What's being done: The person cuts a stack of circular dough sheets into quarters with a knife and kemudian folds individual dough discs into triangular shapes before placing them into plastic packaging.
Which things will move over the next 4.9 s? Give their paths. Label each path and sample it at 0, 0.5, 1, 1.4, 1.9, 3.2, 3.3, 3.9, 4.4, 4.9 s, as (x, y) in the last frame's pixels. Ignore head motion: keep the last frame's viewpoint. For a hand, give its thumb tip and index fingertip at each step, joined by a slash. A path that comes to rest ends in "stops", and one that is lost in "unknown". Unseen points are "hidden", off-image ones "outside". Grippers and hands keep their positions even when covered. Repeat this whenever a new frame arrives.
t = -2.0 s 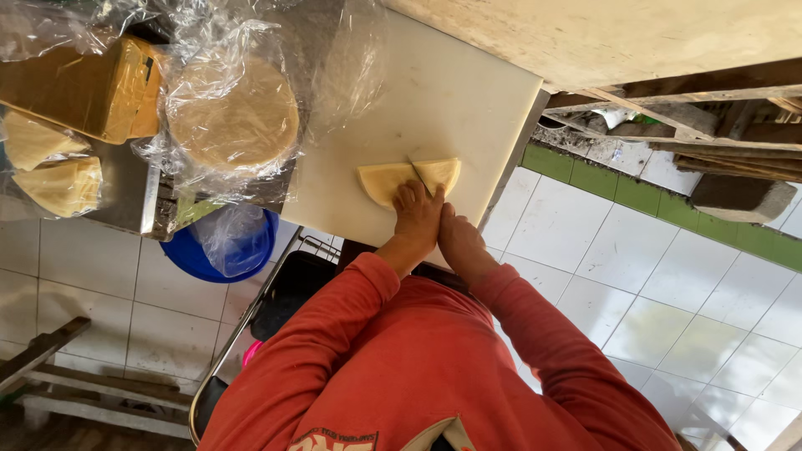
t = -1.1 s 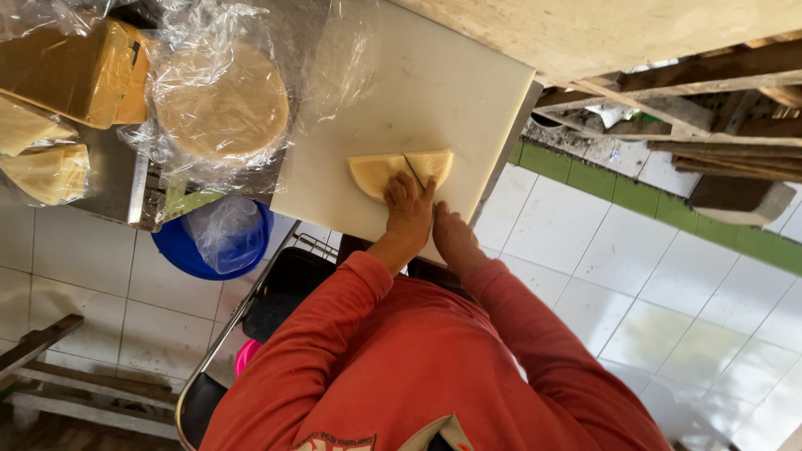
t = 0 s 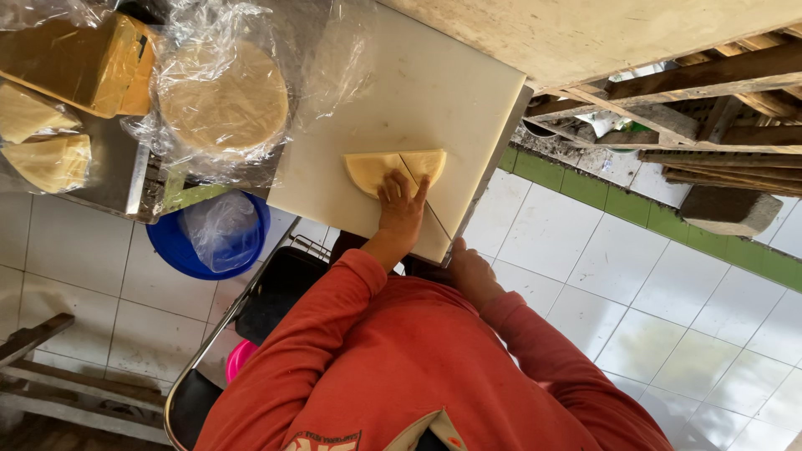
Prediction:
kitchen knife: (442, 227) (426, 204) (420, 192) (460, 250) (443, 255) (361, 193) (361, 193) (362, 190) (361, 180) (360, 182)
cut stack of dough sheets: (393, 169) (393, 171) (393, 170) (397, 175) (392, 171) (369, 175) (369, 176) (371, 173) (374, 176) (375, 179)
left hand: (412, 215)/(426, 174) (411, 219)/(424, 175) (408, 217)/(421, 171) (369, 180)/(357, 150) (361, 168)/(353, 146) (344, 181)/(359, 153) (343, 182)/(359, 155) (345, 203)/(374, 175) (349, 204)/(377, 179) (352, 207)/(377, 182)
right hand: (457, 259)/(462, 250) (441, 231)/(444, 226) (435, 220)/(438, 214) (477, 279)/(480, 266) (426, 285)/(438, 285) (349, 219)/(363, 223) (350, 220)/(363, 223) (351, 221)/(363, 223) (354, 228)/(362, 227) (352, 230)/(360, 226)

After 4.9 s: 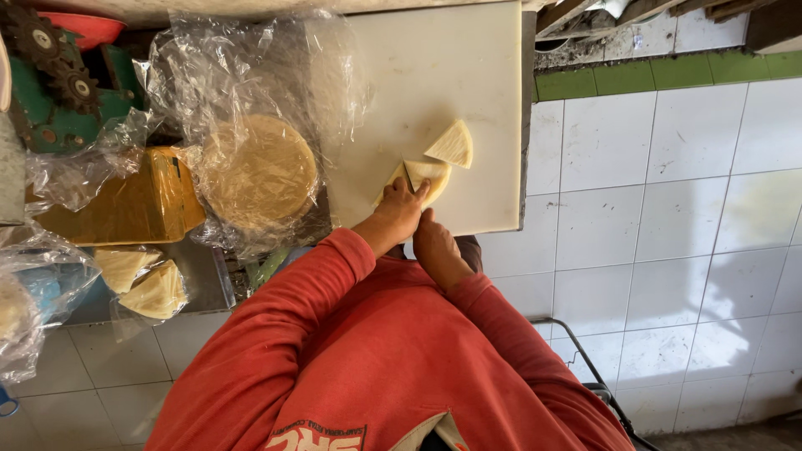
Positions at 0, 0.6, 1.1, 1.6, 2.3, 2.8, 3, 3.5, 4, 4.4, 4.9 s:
kitchen knife: (411, 185) (410, 184) (419, 208) (421, 213) (430, 234) (421, 206) (419, 199) (415, 193) stops
left hand: (414, 211)/(426, 178) (410, 213)/(424, 176) (408, 210)/(426, 175) (407, 210)/(424, 174) (404, 210)/(423, 175) (406, 196)/(405, 180) (408, 196)/(406, 180) (405, 200)/(406, 183) (401, 197)/(404, 180) stops
right hand: (423, 232)/(429, 224) (423, 232)/(429, 227) (428, 242)/(434, 236) (435, 252)/(441, 247) (445, 268)/(450, 265) (431, 250)/(442, 247) (428, 237)/(438, 237) (424, 227)/(430, 223) (421, 222)/(427, 217) (424, 223)/(429, 219) (426, 229)/(430, 223)

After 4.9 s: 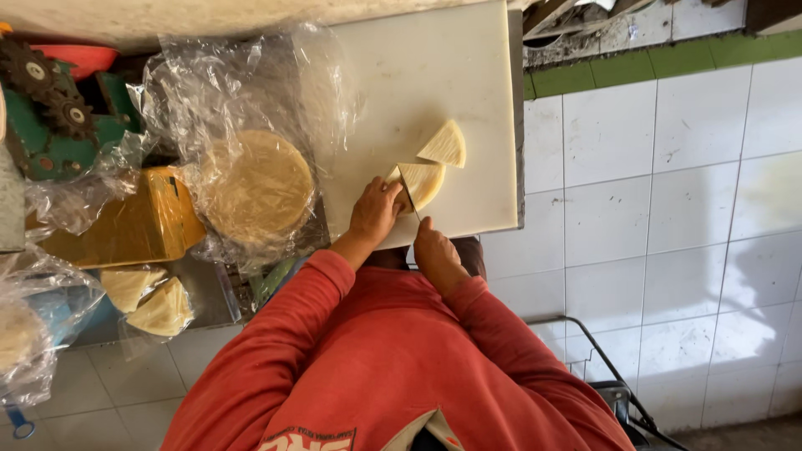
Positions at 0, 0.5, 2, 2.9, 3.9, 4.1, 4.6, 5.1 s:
kitchen knife: (411, 202) (443, 255) (432, 101) stops
cut stack of dough sheets: (416, 183) (412, 191) (435, 176) (426, 186) (431, 189) (439, 195) (449, 150) (442, 146)
left hand: (398, 207)/(399, 188) (393, 200)/(380, 184) (432, 178)/(427, 174) (411, 183)/(405, 165) (419, 196)/(415, 180) (430, 204)/(426, 191) (436, 156)/(431, 156) (430, 154)/(412, 140)
right hand: (425, 238)/(429, 231) (463, 292)/(470, 285) (457, 170)/(457, 157) (432, 192)/(451, 190) (428, 193)/(439, 184) (441, 205)/(442, 190) (457, 148)/(467, 141) (440, 160)/(457, 128)

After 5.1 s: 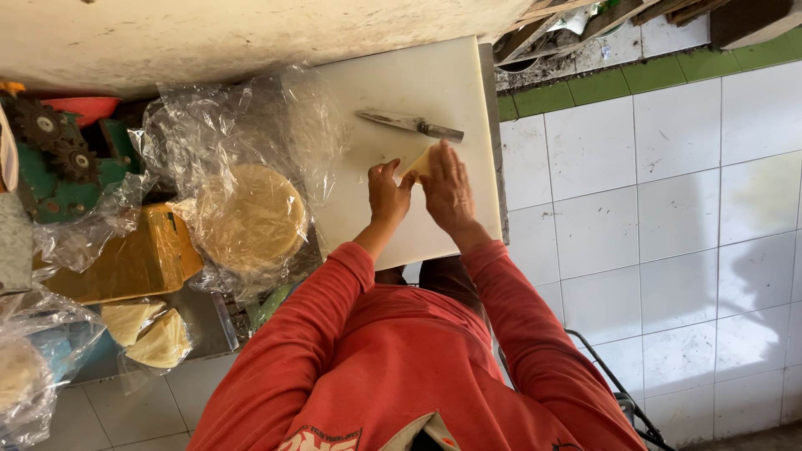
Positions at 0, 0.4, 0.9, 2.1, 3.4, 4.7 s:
cut stack of dough sheets: (424, 163) (428, 167) (414, 175) (424, 181) (424, 181) (424, 171)
clear plastic bag: hidden hidden hidden (249, 213) (341, 226) (259, 230)
left hand: (414, 172)/(397, 160) (409, 183)/(390, 168) (365, 227)/(351, 216) (288, 217)/(281, 216) (377, 264)/(348, 239) (240, 247)/(225, 245)
right hand: (423, 176)/(436, 146) (430, 170)/(449, 149) (412, 167)/(423, 162) (519, 271)/(539, 260) (369, 223)/(367, 223) (420, 181)/(442, 171)

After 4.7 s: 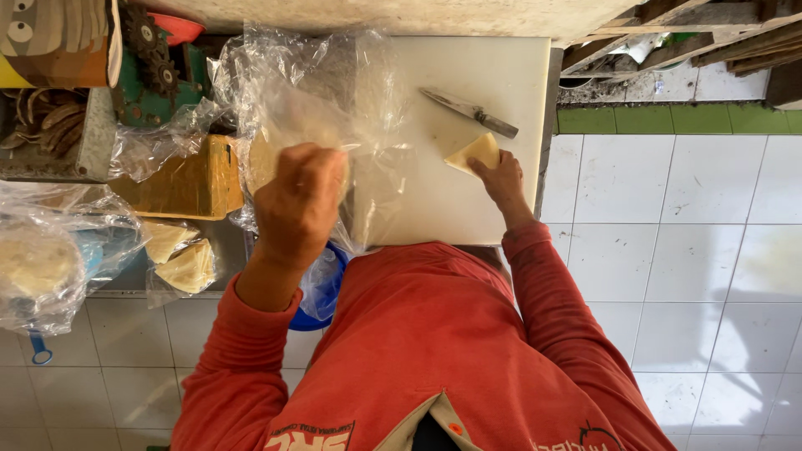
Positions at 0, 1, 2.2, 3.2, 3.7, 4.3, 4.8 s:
cut stack of dough sheets: (475, 154) (471, 155) (500, 181) (443, 207) (395, 195) (394, 165) (401, 151)
clear plastic bag: (348, 157) (381, 139) (385, 158) (381, 159) (382, 170) (406, 196) (417, 192)
left hand: (336, 165)/(332, 155) (440, 175)/(431, 140) (490, 182)/(482, 180) (393, 202)/(399, 172) (409, 240)/(433, 199) (470, 293)/(513, 251) (414, 191)/(399, 163)
right hand: (470, 162)/(490, 158) (462, 163)/(481, 162) (535, 197)/(493, 180) (445, 200)/(437, 198) (405, 200)/(398, 190) (393, 161)/(390, 155) (406, 159)/(416, 145)

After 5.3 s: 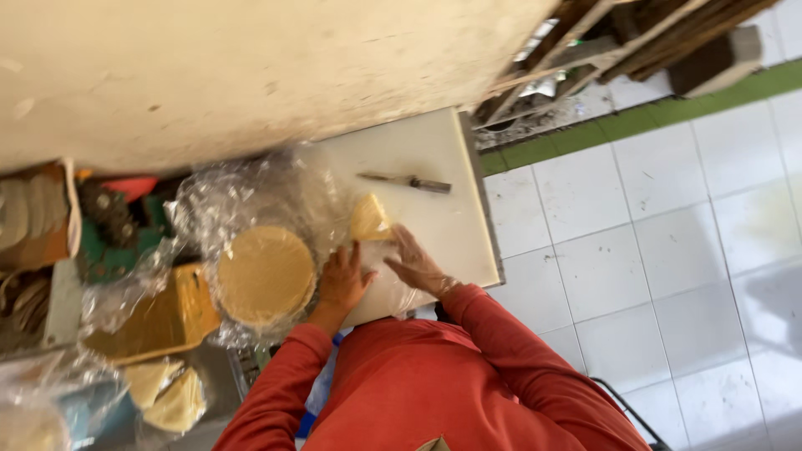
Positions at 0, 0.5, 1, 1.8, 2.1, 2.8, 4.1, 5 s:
cut stack of dough sheets: (370, 219) (370, 219) (370, 219) (370, 219) (370, 219) (390, 205) (351, 220) (298, 251)
clear plastic bag: (382, 251) (400, 247) (364, 226) (354, 207) (370, 219) (371, 235) (371, 240) (300, 267)
left hand: (375, 275)/(355, 240) (383, 270)/(370, 236) (394, 281)/(376, 247) (345, 211)/(353, 233) (357, 208)/(368, 226) (351, 220)/(356, 221) (329, 244)/(331, 240) (272, 276)/(284, 271)
right hand: (385, 262)/(392, 227) (519, 323)/(519, 311) (638, 332)/(650, 325) (783, 109)/outside (710, 117)/(743, 74) (572, 298)/(575, 281) (582, 289)/(585, 269) (613, 301)/(597, 294)

